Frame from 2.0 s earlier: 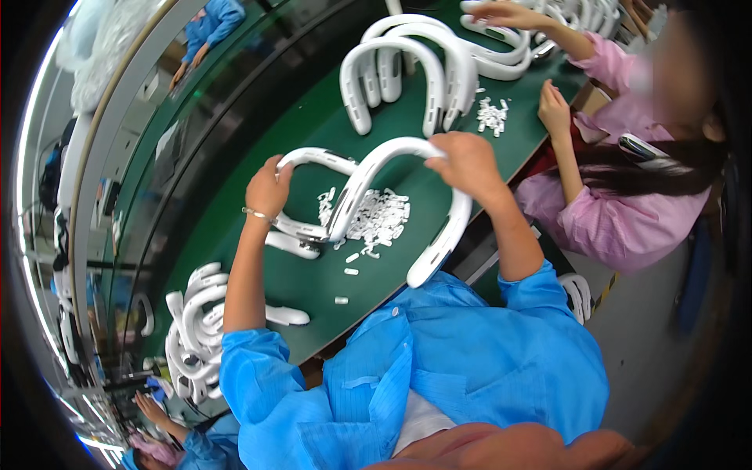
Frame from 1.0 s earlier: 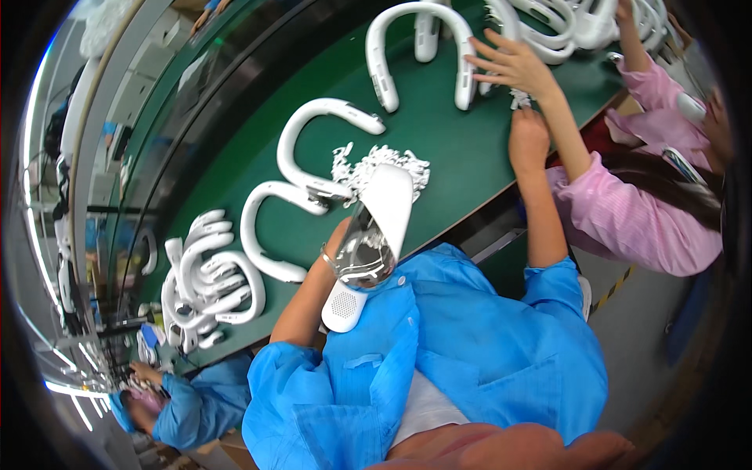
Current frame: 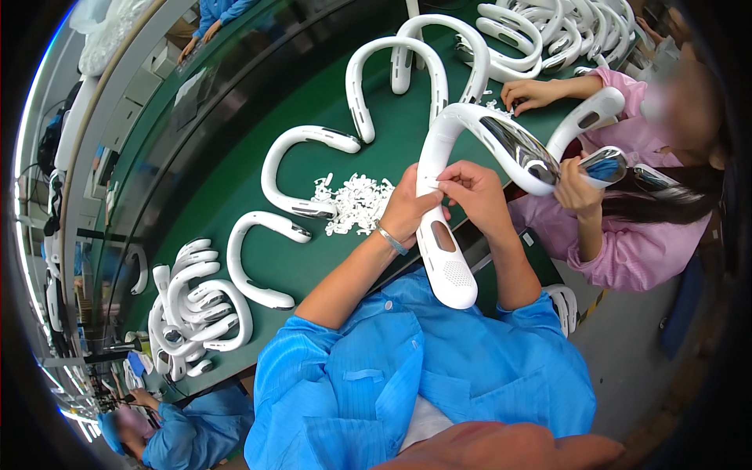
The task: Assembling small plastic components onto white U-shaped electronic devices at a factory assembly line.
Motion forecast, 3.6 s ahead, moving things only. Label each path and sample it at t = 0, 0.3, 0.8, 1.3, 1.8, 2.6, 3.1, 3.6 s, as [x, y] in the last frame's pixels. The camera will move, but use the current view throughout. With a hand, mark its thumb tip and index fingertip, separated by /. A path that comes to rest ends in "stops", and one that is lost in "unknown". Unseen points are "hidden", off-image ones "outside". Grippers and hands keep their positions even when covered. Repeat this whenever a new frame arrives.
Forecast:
white U-shaped neck fan: [458, 121] [465, 141] [438, 132] [264, 146] [265, 165] stops
white U-shaped neck fan: [396, 43] [396, 43] [396, 43] [396, 43] [396, 43] [401, 80] [453, 71] [427, 89]
small white plastic cap: hidden hidden hidden hidden hidden [437, 99] [428, 126] hidden
left hand: [443, 191]/[437, 169] [438, 185]/[438, 171] [427, 178]/[430, 170] [262, 153]/[266, 155] [280, 142]/[262, 133] [397, 69]/[401, 72] [429, 131]/[424, 108] [414, 126]/[417, 121]
right hand: [443, 184]/[440, 179] [445, 189]/[446, 179] [433, 181]/[427, 166] [492, 129]/[498, 122] [494, 126]/[494, 121] [454, 107]/[447, 94] [436, 130]/[438, 112] [435, 135]/[430, 130]

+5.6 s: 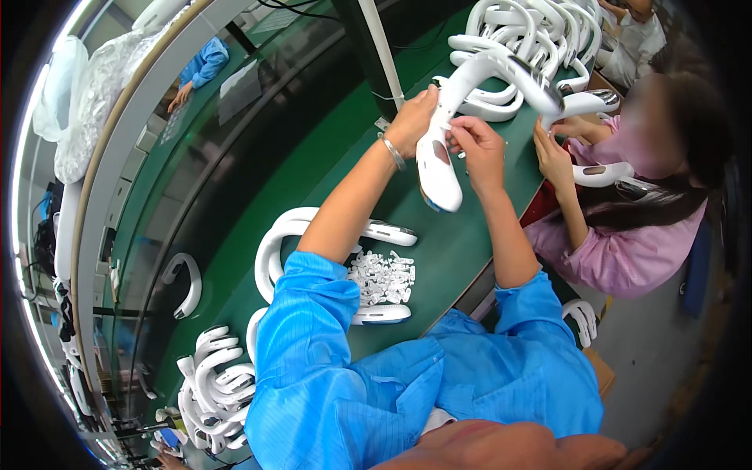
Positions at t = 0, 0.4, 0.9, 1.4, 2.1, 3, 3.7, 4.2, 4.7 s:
white U-shaped neck fan: [268, 247] [268, 247] [268, 247] [268, 247] [287, 227] [413, 147] [584, 99] [602, 145] [596, 169]
white U-shaped neck fan: [277, 251] [277, 251] [277, 251] [277, 251] [269, 252] [379, 146] [577, 80] [602, 128] [602, 149]
white U-shaped neck fan: [370, 314] [370, 314] [370, 314] [370, 314] [293, 260] [442, 181] [579, 98] [604, 148] [598, 174]
white U-shaped neck fan: [470, 76] [484, 76] [485, 79] [375, 228] [317, 197] [474, 166] [590, 112] [622, 152] [611, 182]
white U-shaped neck fan: [193, 270] [193, 270] [193, 270] [193, 270] [193, 270] [193, 270] [193, 270] [193, 270] [246, 180]
left hand: [435, 89]/[446, 100] [462, 103]/[459, 94] [462, 105]/[461, 98] [256, 203]/[238, 203] [253, 209]/[291, 203] [440, 87]/[426, 65] [536, 98]/[511, 68] [239, 244]/[224, 223] [279, 189]/[262, 174]
right hand: [457, 131]/[453, 127] [457, 115]/[457, 106] [461, 109]/[458, 98] [397, 192]/[371, 206] [291, 193]/[280, 225] [493, 43]/[436, 47] [644, 92]/[619, 75] [617, 122]/[606, 138] [581, 173]/[595, 181]

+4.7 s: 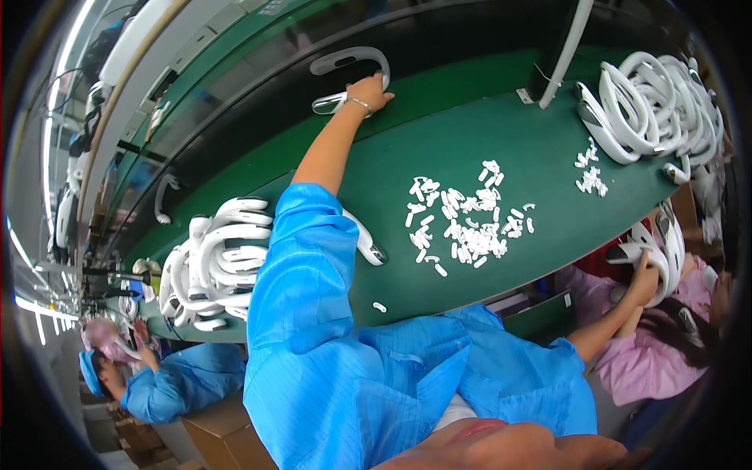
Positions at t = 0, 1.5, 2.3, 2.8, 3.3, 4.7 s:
white U-shaped neck fan: [382, 65] [402, 118] [422, 216] [452, 243] [452, 255] [478, 291]
small white plastic cap: hidden hidden [486, 173] [472, 180] [480, 198] hidden
left hand: [386, 96]/[374, 74] [384, 79]/[401, 86] [441, 140]/[436, 124] [470, 190]/[474, 154] [456, 193]/[468, 159] [472, 234]/[475, 185]
right hand: [648, 247]/[652, 263] [482, 185]/[482, 179] [495, 174]/[491, 167] [480, 186]/[479, 175] [485, 202]/[480, 187] [482, 232]/[486, 221]

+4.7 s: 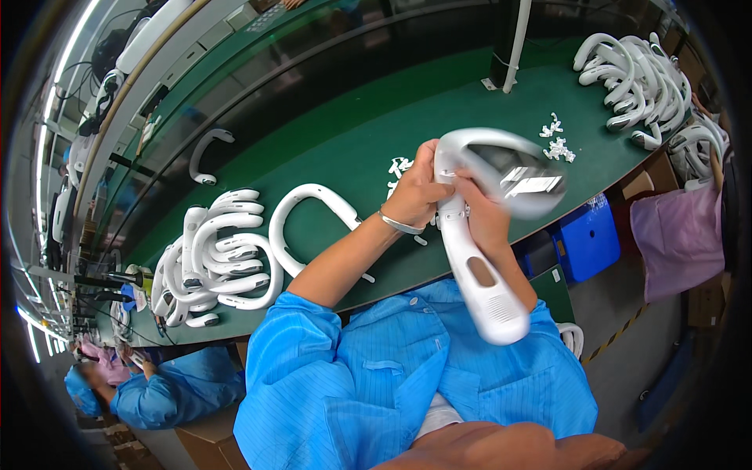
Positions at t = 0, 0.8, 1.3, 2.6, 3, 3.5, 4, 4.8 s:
white U-shaped neck fan: [452, 159] [456, 169] [467, 170] [258, 109] [271, 102] [260, 147] [283, 186] [458, 148]
white U-shaped neck fan: [200, 147] [200, 147] [200, 147] [250, 136] [261, 146] [253, 196] [269, 215] [268, 190]
left hand: [451, 180]/[449, 145] [451, 186]/[457, 165] [463, 187]/[475, 170] [257, 121]/[260, 128] [268, 116]/[266, 123] [252, 173]/[262, 184] [273, 212]/[279, 212] [445, 176]/[454, 172]
right hand: [460, 180]/[461, 168] [468, 187]/[469, 154] [472, 195]/[468, 167] [566, 121]/[565, 119] [555, 110]/[553, 103] [384, 287]/[382, 285] [447, 197]/[441, 192] [490, 191]/[486, 180]

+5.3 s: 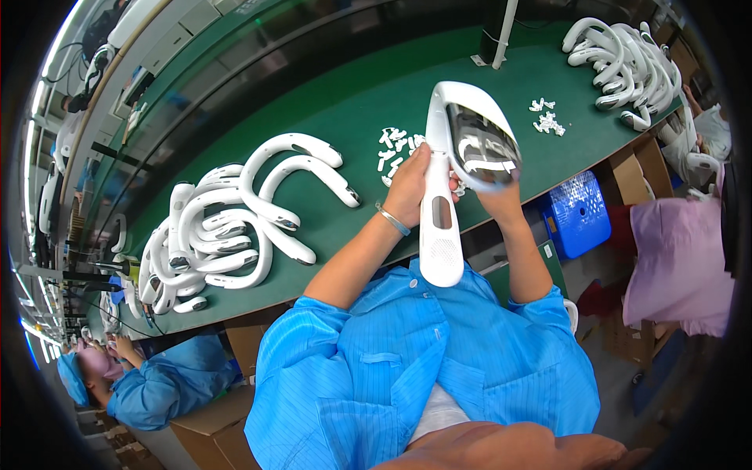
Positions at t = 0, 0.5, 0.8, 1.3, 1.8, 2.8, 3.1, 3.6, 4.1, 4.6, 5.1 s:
white U-shaped neck fan: [444, 117] [448, 105] [454, 105] [465, 108] [484, 121] [506, 144] [501, 143] [493, 128] [540, 53] [578, 47] [581, 50]
left hand: [424, 142]/[449, 152] [430, 146]/[451, 152] [431, 149]/[456, 153] [439, 152]/[464, 160] [450, 160]/[470, 158] [480, 173]/[488, 165] [475, 173]/[487, 167] [475, 171]/[483, 167] [501, 107]/[488, 93] [325, 170]/[314, 158] [275, 178]/[265, 172]
right hand: [463, 166]/[461, 151] [467, 166]/[458, 159] [461, 163]/[456, 155] [475, 169]/[468, 157] [472, 174]/[470, 170] [491, 182]/[488, 165] [489, 182]/[488, 169] [491, 176]/[491, 160] [542, 125]/[532, 117] [594, 79]/[604, 84] [555, 112]/[546, 103]

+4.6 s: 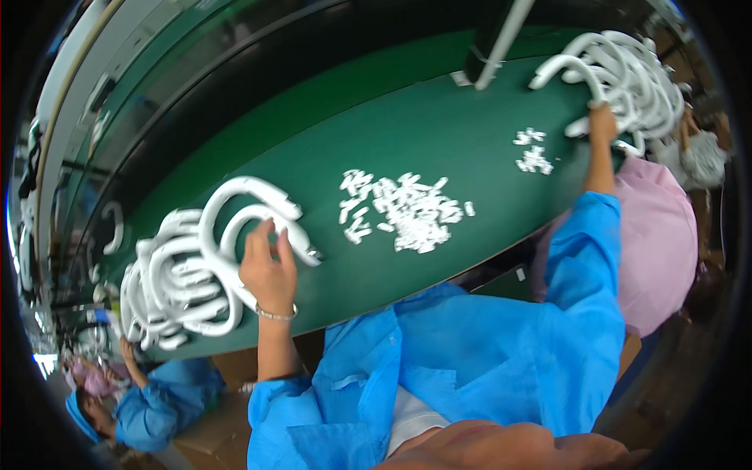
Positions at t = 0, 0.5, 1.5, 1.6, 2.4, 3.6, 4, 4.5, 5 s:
white U-shaped neck fan: [582, 68] [590, 83] stops
white U-shaped neck fan: [214, 206] [213, 206] [208, 167] [210, 161] [396, 197] [383, 182] [392, 188] [395, 171] [412, 212]
small white plastic cap: hidden hidden [538, 136] [536, 135] [409, 171] [392, 173] hidden hidden hidden
left hand: [284, 232]/[271, 220] [238, 219]/[228, 212] [224, 168]/[215, 156] [221, 158]/[213, 144] [417, 188]/[417, 163] [379, 159]/[402, 168] [382, 173]/[402, 162] [392, 178]/[398, 164] [406, 226]/[405, 191]
right hand: [593, 102]/[602, 107] [546, 139]/[536, 128] [544, 142]/[540, 134] [541, 142]/[537, 134] [419, 173]/[416, 170] [402, 173]/[400, 170] [406, 191]/[405, 191] [407, 191]/[405, 189] [425, 224]/[423, 179]

